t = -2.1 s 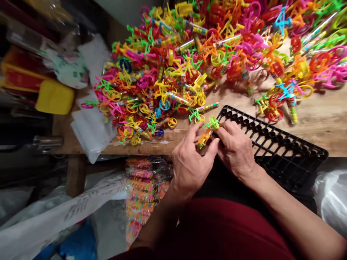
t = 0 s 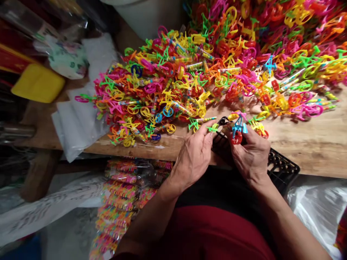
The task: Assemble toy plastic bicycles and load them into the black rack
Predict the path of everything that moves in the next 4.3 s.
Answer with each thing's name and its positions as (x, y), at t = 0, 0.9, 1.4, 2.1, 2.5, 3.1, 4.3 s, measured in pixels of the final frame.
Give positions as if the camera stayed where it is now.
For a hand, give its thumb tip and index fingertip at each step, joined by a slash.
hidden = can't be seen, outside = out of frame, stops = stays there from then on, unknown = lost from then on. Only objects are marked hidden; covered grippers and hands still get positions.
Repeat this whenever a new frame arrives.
orange and green toy bicycle: (213, 130) (212, 130) (206, 135) stops
blue toy bicycle with red wheel: (238, 129) (226, 121) (222, 119) (223, 117) (216, 120) (214, 119) (216, 122)
yellow toy bicycle with red wheel: (258, 126) (258, 126) (258, 126) (263, 124) (320, 127) hidden (299, 126)
orange toy bicycle with red wheels: hidden hidden hidden hidden (271, 104) (263, 101) (247, 147)
left hand: (212, 133)/(221, 123) (212, 133)/(216, 116) (224, 133)/(219, 109) (221, 121)/(223, 103) (214, 123)/(215, 108) (213, 123)/(218, 108) (217, 131)/(220, 115)
right hand: (232, 134)/(226, 129) (226, 122)/(222, 120) (225, 121)/(221, 123) (265, 130)/(264, 123) (316, 129)/(316, 122) (268, 110)/(267, 124) (235, 152)/(233, 149)

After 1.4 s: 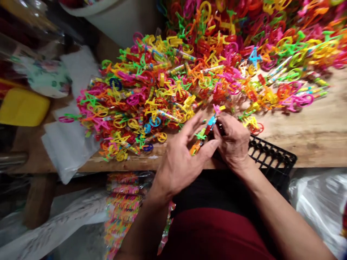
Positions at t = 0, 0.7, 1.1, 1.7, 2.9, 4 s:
blue toy bicycle with red wheel: (211, 121) (211, 119) (204, 123) stops
yellow toy bicycle with red wheel: (252, 124) (254, 121) (310, 118) hidden (293, 121) (293, 121)
orange toy bicycle with red wheels: hidden hidden (260, 98) (249, 97) (239, 148) (205, 147)
left hand: (211, 138)/(204, 113) (209, 125)/(209, 105) (201, 128)/(202, 111) (200, 128)/(205, 111) (205, 136)/(207, 119) (194, 135)/(205, 123)
right hand: (214, 124)/(210, 125) (256, 127)/(254, 120) (307, 120)/(306, 112) (255, 108)/(256, 121) (226, 155)/(225, 152) (206, 156)/(199, 158)

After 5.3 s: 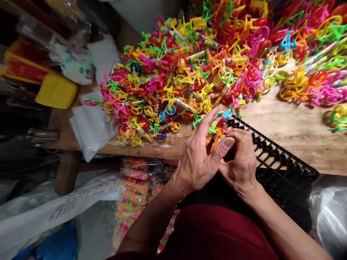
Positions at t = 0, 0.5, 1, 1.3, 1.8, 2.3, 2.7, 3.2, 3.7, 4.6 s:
blue toy bicycle with red wheel: (226, 116) (224, 116) (226, 117) (225, 118) (223, 116) (226, 116) (224, 112) (216, 116) stops
orange toy bicycle with red wheels: (219, 137) (217, 136) (217, 141) (216, 139) (212, 138) (217, 137) (213, 135) (205, 151) stops
left hand: (235, 140)/(223, 108) (227, 139)/(225, 109) (231, 142)/(225, 111) (223, 134)/(225, 115) (221, 133)/(223, 116) (222, 133)/(225, 115) (224, 135)/(225, 117) (224, 136)/(218, 105) (226, 125)/(220, 92) (229, 100)/(225, 102)
right hand: (220, 147)/(222, 138) (226, 136)/(222, 125) (222, 141)/(219, 126) (227, 139)/(225, 121) (218, 141)/(216, 146) (217, 140)/(216, 147) (234, 155)/(228, 146) (243, 143)/(236, 133) (259, 105)/(261, 110) (270, 112)/(271, 115)

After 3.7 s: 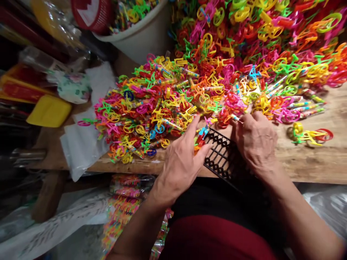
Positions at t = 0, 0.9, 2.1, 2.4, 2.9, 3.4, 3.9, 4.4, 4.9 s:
black plastic rack: (230, 162) (230, 162) (230, 162) (230, 162) (230, 162) (232, 159) (234, 161) (239, 160) (239, 160)
orange toy bicycle with red wheels: (198, 147) (198, 147) (198, 147) (198, 147) (198, 147) (192, 165) (194, 174) stops
green toy bicycle with red and yellow wheels: (223, 117) (222, 119) (214, 123) (214, 119) (210, 119) (212, 117) (214, 115) stops
pink toy bicycle: hidden hidden (232, 114) (232, 114) (236, 111) (229, 118) (227, 153) (210, 159) (206, 164)
left hand: (207, 143)/(200, 115) (208, 120)/(207, 121) (209, 116)/(207, 130) (220, 118)/(206, 134) (214, 125)/(215, 127) (217, 118)/(211, 120) (203, 132)/(202, 115) (200, 132)/(204, 117) (200, 132)/(206, 119)
right hand: (236, 122)/(239, 127) (242, 130)/(244, 132) (209, 138)/(206, 145) (208, 139)/(202, 140) (251, 121)/(249, 121) (246, 128)/(243, 127) (228, 159)/(223, 155) (208, 160)/(204, 165) (208, 166)/(206, 171)

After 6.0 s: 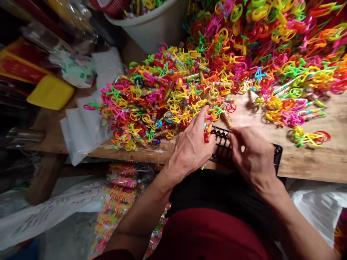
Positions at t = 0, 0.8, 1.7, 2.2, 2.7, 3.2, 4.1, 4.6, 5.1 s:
green toy bicycle with red and yellow wheels: (221, 109) (242, 136) (218, 133) (221, 132) (222, 130) (218, 133) (215, 135) (211, 137) (211, 137)
orange and yellow toy bicycle: hidden hidden hidden hidden hidden hidden hidden (226, 104) (234, 112)
left hand: (209, 135)/(211, 108) (220, 131)/(209, 106) (220, 110)/(225, 114) (225, 107)/(224, 120) (228, 105)/(224, 118) (225, 105)/(224, 120) (230, 114)/(222, 122) (227, 118)/(225, 124) (228, 116)/(224, 126)
right hand: (224, 136)/(222, 135) (234, 140)/(231, 138) (221, 138)/(213, 132) (220, 136)/(213, 129) (221, 137)/(218, 136) (219, 142)/(213, 134) (218, 134)/(212, 132) (235, 106)/(232, 108) (248, 120)/(246, 123)

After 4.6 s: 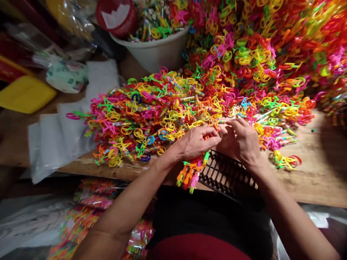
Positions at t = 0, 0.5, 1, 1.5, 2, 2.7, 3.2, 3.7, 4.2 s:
orange and yellow toy bicycle: (220, 126) (227, 133) (238, 128) (239, 124) (254, 134) (260, 156) (259, 152) (267, 162) (265, 172)
left hand: (221, 141)/(219, 146) (222, 140)/(218, 147) (223, 140)/(217, 147) (235, 127)/(223, 128) unknown
right hand: (228, 129)/(225, 130) (239, 142)/(237, 144) (247, 145)/(242, 143) (258, 150)/(255, 140) (265, 162)/(266, 154) (270, 154)/(262, 144) (279, 156)/(273, 149) (277, 170)/(282, 167) (275, 179)/(283, 177)

